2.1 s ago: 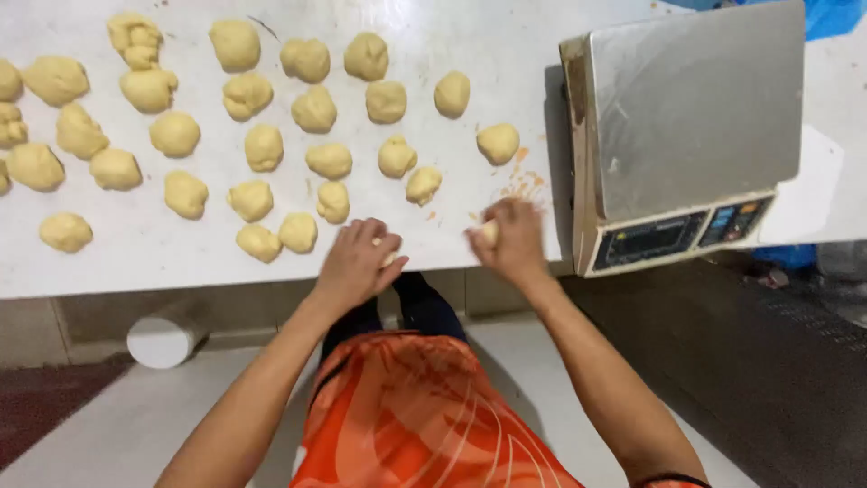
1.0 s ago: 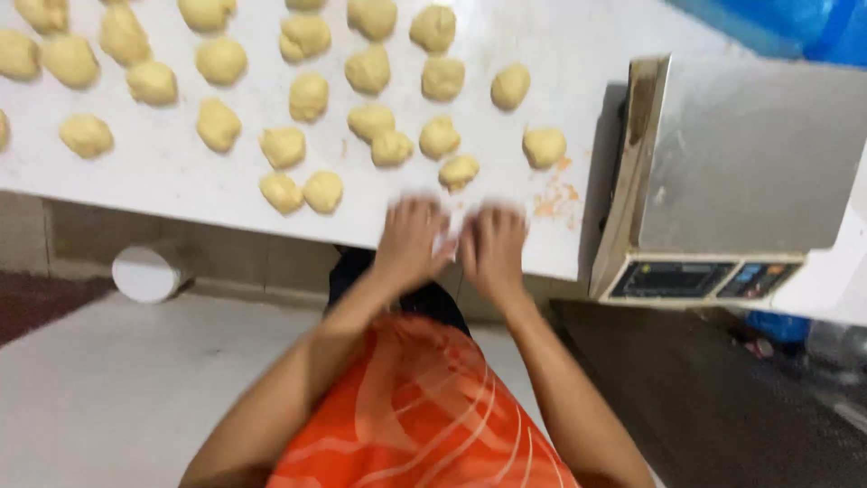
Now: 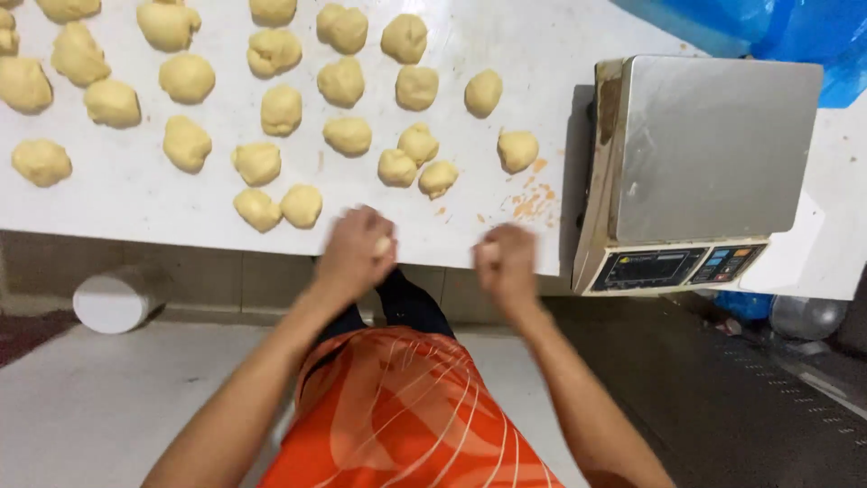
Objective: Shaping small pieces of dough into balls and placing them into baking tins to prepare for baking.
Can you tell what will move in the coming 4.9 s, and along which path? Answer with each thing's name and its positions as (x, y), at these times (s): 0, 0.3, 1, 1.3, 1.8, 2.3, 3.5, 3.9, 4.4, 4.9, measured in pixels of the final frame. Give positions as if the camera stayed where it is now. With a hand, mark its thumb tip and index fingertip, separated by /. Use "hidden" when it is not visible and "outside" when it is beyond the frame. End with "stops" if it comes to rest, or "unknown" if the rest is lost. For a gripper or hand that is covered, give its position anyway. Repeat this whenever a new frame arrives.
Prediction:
yellow dough ball: (381, 247) (379, 253) (386, 241) (388, 235) (55, 230) outside outside outside hidden hidden
yellow dough ball: (489, 252) (504, 262) (504, 269) (503, 272) (503, 278) outside outside outside outside hidden
yellow dough ball: (257, 209) (257, 209) (257, 209) (257, 209) (257, 209) (257, 209) (257, 209) (257, 209) (258, 236) (290, 257)
yellow dough ball: (301, 205) (301, 205) (301, 205) (301, 205) (301, 205) (301, 205) (301, 205) (301, 205) (301, 205) (435, 268)
left hand: (394, 247)/(387, 236) (394, 250)/(384, 239) (416, 230)/(401, 220) (407, 265)/(393, 233) (378, 278)/(391, 272) outside outside outside outside (285, 263)/(277, 249)
right hand: (480, 248)/(485, 243) (496, 261)/(505, 248) (459, 231)/(466, 227) (460, 248)/(479, 239) (489, 291)/(501, 277) outside outside outside (155, 231)/(172, 207) (418, 275)/(442, 262)

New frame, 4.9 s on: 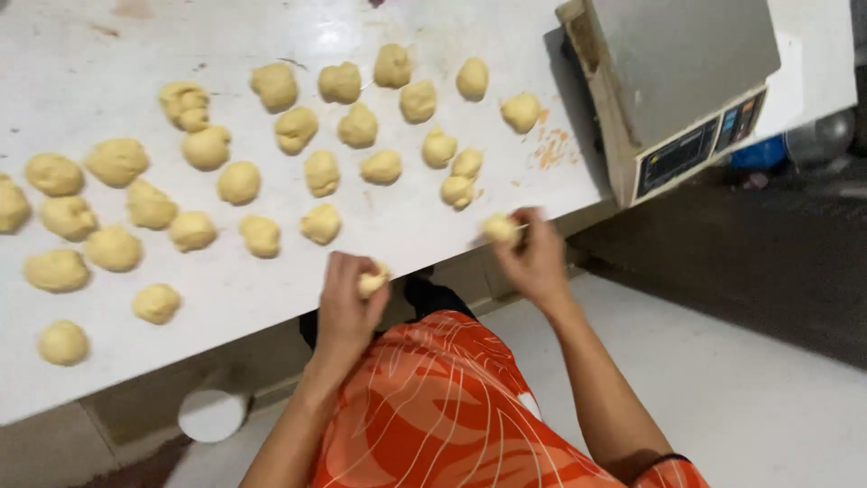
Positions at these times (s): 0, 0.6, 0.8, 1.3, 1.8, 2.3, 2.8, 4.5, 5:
yellow dough ball: (371, 281) (384, 253) (388, 245) (404, 266) (432, 271) (470, 278) (444, 296) hidden hidden
yellow dough ball: (501, 229) (514, 181) (550, 181) (543, 210) (542, 202) (540, 194) (540, 194) (540, 194) (349, 239)
left hand: (384, 282)/(374, 272) (438, 204)/(425, 200) (413, 236)/(398, 224) (431, 257)/(425, 250) (435, 221)/(423, 224) (502, 282)/(482, 257) (457, 323)/(447, 285) unknown
right hand: (495, 240)/(510, 219) (501, 177)/(515, 169) (535, 177)/(552, 162) (541, 217)/(539, 224) (503, 200)/(506, 196) (507, 290)/(500, 273) (503, 367)/(477, 295) (522, 219)/(547, 198) (324, 302)/(311, 230)

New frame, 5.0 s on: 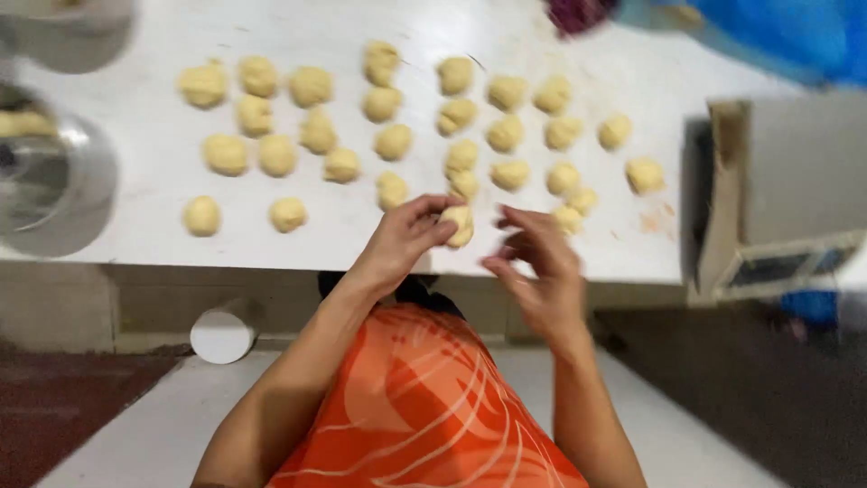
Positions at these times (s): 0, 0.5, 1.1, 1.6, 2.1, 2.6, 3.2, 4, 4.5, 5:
yellow dough ball: (457, 225) (251, 238) (52, 226) outside stops
yellow dough ball: (202, 216) (202, 216) (202, 216) (202, 216) (354, 254) (515, 268) (495, 257) (468, 242) (446, 293) (148, 263)
yellow dough ball: (225, 153) (225, 153) (225, 153) (222, 154) (552, 246) hidden hidden hidden (608, 234) (608, 234)
left hand: (458, 227)/(461, 201) (155, 271)/(160, 227) outside outside (379, 261)/(374, 225) (547, 259)/(536, 248) (528, 252)/(518, 247) (486, 250)/(482, 231) (448, 299)/(445, 268) (122, 281)/(126, 233)
right hand: (468, 264)/(489, 203) (163, 253)/(140, 246) outside (221, 167)/(193, 131) (552, 237)/(543, 217) (592, 243)/(604, 236) (627, 251)/(632, 242) (602, 232)/(615, 216) (461, 320)/(454, 299) (96, 270)/(86, 262)

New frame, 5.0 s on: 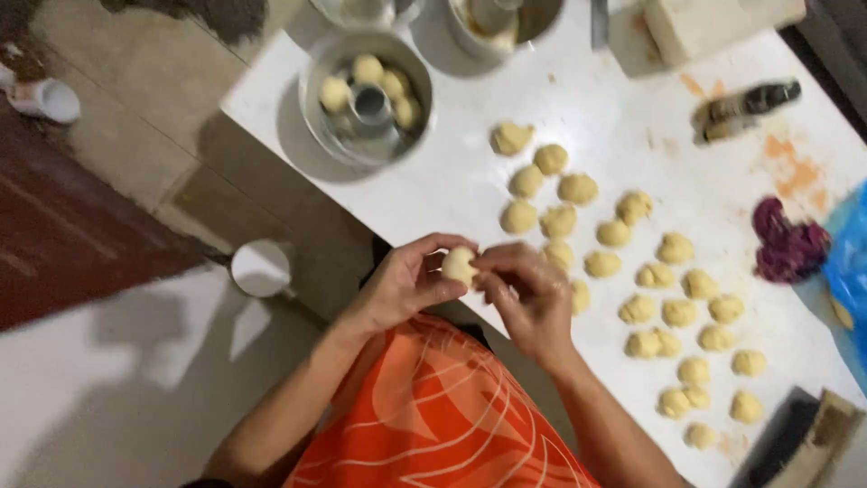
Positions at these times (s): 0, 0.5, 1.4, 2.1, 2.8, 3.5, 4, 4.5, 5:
yellow dough ball: (459, 266) (396, 193) hidden (393, 130) stops
yellow dough ball: (700, 435) (700, 435) (700, 435) (582, 356) (402, 234) (363, 136) stops
yellow dough ball: (519, 217) (519, 217) (519, 217) (519, 217) (519, 217) (519, 217) (519, 217) (528, 209) (582, 358)
yellow dough ball: (491, 256) (491, 256) (491, 256) (491, 256) (491, 256) (491, 256) (491, 256) (550, 331) (685, 429)
left hand: (467, 283)/(473, 240) (397, 189)/(411, 169) (528, 279)/(548, 260) (624, 401)/(634, 353) (398, 241)/(413, 212) (368, 140)/(352, 120) (347, 110)/(334, 93) (526, 235)/(541, 224) (610, 370)/(612, 351)
right hand: (475, 272)/(473, 262) (407, 191)/(400, 170) (701, 441)/(717, 451) (622, 395)/(643, 383) (401, 246)/(397, 225) (466, 179)/(476, 143) (545, 233)/(551, 219) (556, 342)/(567, 318) (687, 418)/(704, 425)

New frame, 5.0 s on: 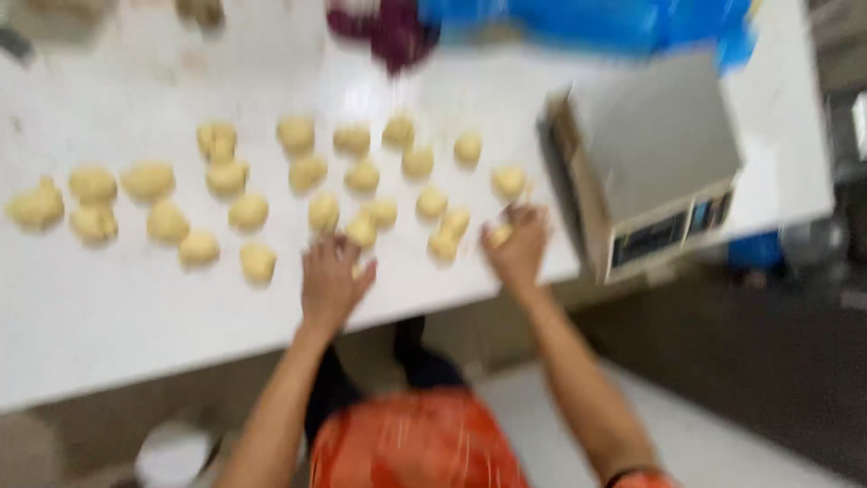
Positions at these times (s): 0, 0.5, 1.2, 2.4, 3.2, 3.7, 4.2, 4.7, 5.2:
yellow dough ball: (358, 271) (322, 280) hidden (184, 393) outside outside outside outside outside
yellow dough ball: (499, 235) (526, 237) hidden (512, 226) stops
left hand: (373, 262)/(352, 247) (346, 263)/(339, 264) (339, 250)/(327, 253) (192, 402)/(190, 356) outside outside outside outside outside
right hand: (480, 228)/(498, 218) (507, 229)/(514, 222) (497, 222)/(511, 212) (186, 407)/(182, 388) outside outside outside outside outside

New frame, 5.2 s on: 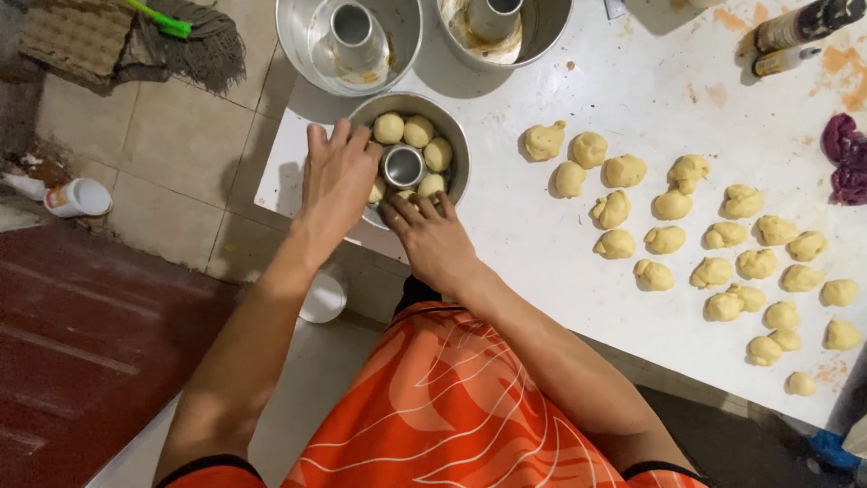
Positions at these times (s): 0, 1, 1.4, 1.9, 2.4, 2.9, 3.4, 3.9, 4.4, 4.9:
round metal tube baking tin: (404, 160) (404, 160) (404, 160) (404, 160) (404, 160) (404, 160) (404, 160) (404, 160) (427, 211) (465, 213)
yellow dough ball: (438, 155) (438, 155) (438, 155) (438, 155) (438, 155) (438, 155) (438, 155) (438, 155) (458, 196) (501, 187)
yellow dough ball: (417, 130) (417, 130) (417, 130) (417, 130) (417, 130) (417, 130) (417, 130) (417, 130) (436, 174) (476, 170)
yellow dough ball: (389, 129) (389, 129) (389, 129) (389, 129) (389, 129) (389, 129) (389, 129) (389, 129) (407, 172) (447, 174)
yellow dough ball: (367, 152) (363, 152) (363, 152) (363, 152) (363, 152) (363, 152) (363, 152) (363, 152) (389, 197) (430, 199)
yellow dough ball: (431, 186) (431, 186) (431, 186) (431, 186) (431, 186) (431, 186) (431, 186) (431, 186) (457, 227) (502, 220)
yellow dough ball: (405, 197) (402, 209) (402, 209) (402, 209) (402, 209) (402, 209) (402, 209) (402, 209) (434, 249) (479, 241)
yellow dough ball: (375, 190) (360, 179) (360, 179) (360, 179) (360, 179) (360, 179) (360, 179) (360, 179) (388, 224) (433, 224)
yellow dough ball: (801, 384) (801, 384) (794, 382) (725, 363) (601, 365) (454, 298) (399, 283) (404, 262) (408, 246) (455, 242)
left hand: (370, 167)/(369, 167) (390, 201)/(378, 174) (626, 346)/(628, 336) (724, 378)/(731, 353) (620, 399)/(616, 356) (456, 313)/(472, 275) (400, 304)/(418, 263) (392, 219)/(373, 196) (357, 139)/(357, 123) (404, 188)/(410, 183)
right hand: (413, 236)/(387, 215) (598, 295)/(599, 273) (804, 395)/(803, 406) (739, 414)/(776, 382) (632, 402)/(631, 388) (466, 321)/(463, 299) (405, 285)/(400, 278) (484, 229)/(479, 197) (485, 223)/(487, 201) (527, 221)/(538, 202)

